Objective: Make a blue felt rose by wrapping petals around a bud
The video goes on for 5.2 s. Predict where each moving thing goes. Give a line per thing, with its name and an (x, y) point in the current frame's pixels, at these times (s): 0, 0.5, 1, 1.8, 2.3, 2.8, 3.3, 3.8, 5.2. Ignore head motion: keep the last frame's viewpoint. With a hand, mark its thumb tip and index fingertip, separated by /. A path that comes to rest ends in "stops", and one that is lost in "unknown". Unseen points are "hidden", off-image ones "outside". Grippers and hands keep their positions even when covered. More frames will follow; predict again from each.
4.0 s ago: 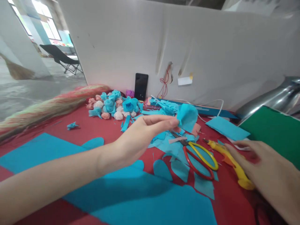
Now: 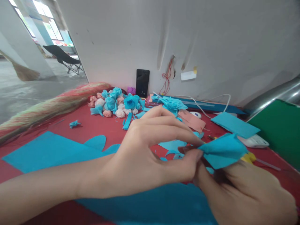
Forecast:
blue felt rose in progress: (223, 151) (225, 148) (224, 140) (217, 135) (220, 135) (211, 133) (215, 134) (208, 134) (186, 162)
left hand: (200, 150)/(203, 153) (200, 146)/(206, 147) (196, 139)/(211, 142) (209, 149)/(210, 146) (207, 150)/(215, 146) (205, 147)/(211, 149) (209, 150)/(229, 151) (177, 111)/(225, 112) (192, 151)/(197, 160)

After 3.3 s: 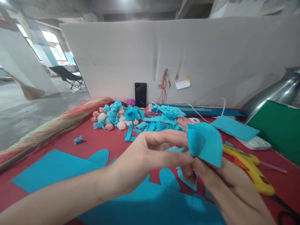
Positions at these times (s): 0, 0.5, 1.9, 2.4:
blue felt rose in progress: (204, 144) (195, 146) (180, 172) (173, 174)
left hand: (196, 161)/(208, 161) (168, 127)/(202, 129) (183, 162)/(188, 170) (185, 161)/(193, 173)
right hand: (193, 172)/(184, 165) (195, 166)/(200, 195) (186, 179)/(206, 200) (185, 179)/(207, 205)

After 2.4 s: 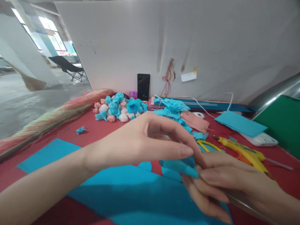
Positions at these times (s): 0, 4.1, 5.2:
blue felt rose in progress: (182, 166) (201, 131) (222, 174)
left hand: (197, 153)/(207, 166) (211, 155)/(209, 159) (207, 162)/(212, 146)
right hand: (195, 171)/(218, 199) (201, 149)/(190, 176) (189, 144)/(179, 149)

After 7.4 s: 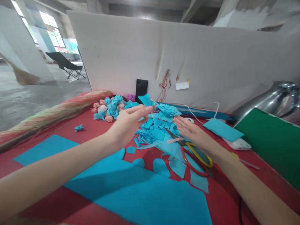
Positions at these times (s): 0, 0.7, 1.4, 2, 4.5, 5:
blue felt rose in progress: (145, 100) (161, 137) (164, 148) (167, 154) (178, 145) (151, 147)
left hand: (152, 108)/(148, 117) (168, 146)/(156, 156) (170, 160)/(153, 168) (173, 169)/(169, 174) (188, 140)/(187, 143) (156, 148)/(152, 149)
right hand: (175, 126)/(172, 118) (220, 144)/(222, 142) (232, 157)/(236, 157) (180, 140)/(174, 144) (190, 122)/(190, 132) (199, 125)/(185, 117)

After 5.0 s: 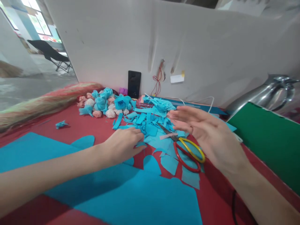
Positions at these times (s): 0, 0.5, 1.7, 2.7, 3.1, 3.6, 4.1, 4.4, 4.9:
blue felt rose in progress: (140, 144) hidden hidden hidden hidden hidden hidden (134, 135) (134, 135)
left hand: (145, 145)/(141, 146) (192, 138)/(180, 152) (177, 128)/(159, 140) (157, 108)/(189, 121) (159, 104)/(190, 120) (165, 132)/(191, 115) (163, 199)/(181, 171) (168, 195)/(176, 173) (166, 198)/(172, 176)
right hand: (191, 119)/(176, 110) (197, 109)/(184, 104) (169, 187)/(187, 199) (162, 180)/(180, 203) (171, 133)/(173, 133) (181, 125)/(183, 129) (184, 124)/(190, 128) (165, 144)/(166, 150) (172, 132)/(175, 134)

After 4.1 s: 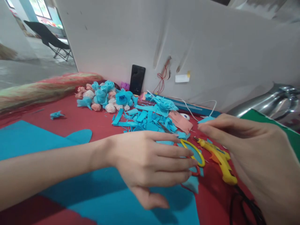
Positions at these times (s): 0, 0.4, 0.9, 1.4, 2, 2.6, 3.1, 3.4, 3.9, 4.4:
left hand: (171, 210)/(188, 178) (175, 204)/(180, 179) (171, 207)/(175, 181) (167, 221)/(171, 188) (180, 142)/(190, 127) (167, 128)/(161, 132) (139, 143)/(145, 143) (149, 134)/(147, 138) (173, 132)/(175, 131) (177, 125)/(183, 127)
right hand: (196, 128)/(201, 132) (173, 148)/(173, 153) (182, 135)/(185, 137) unknown

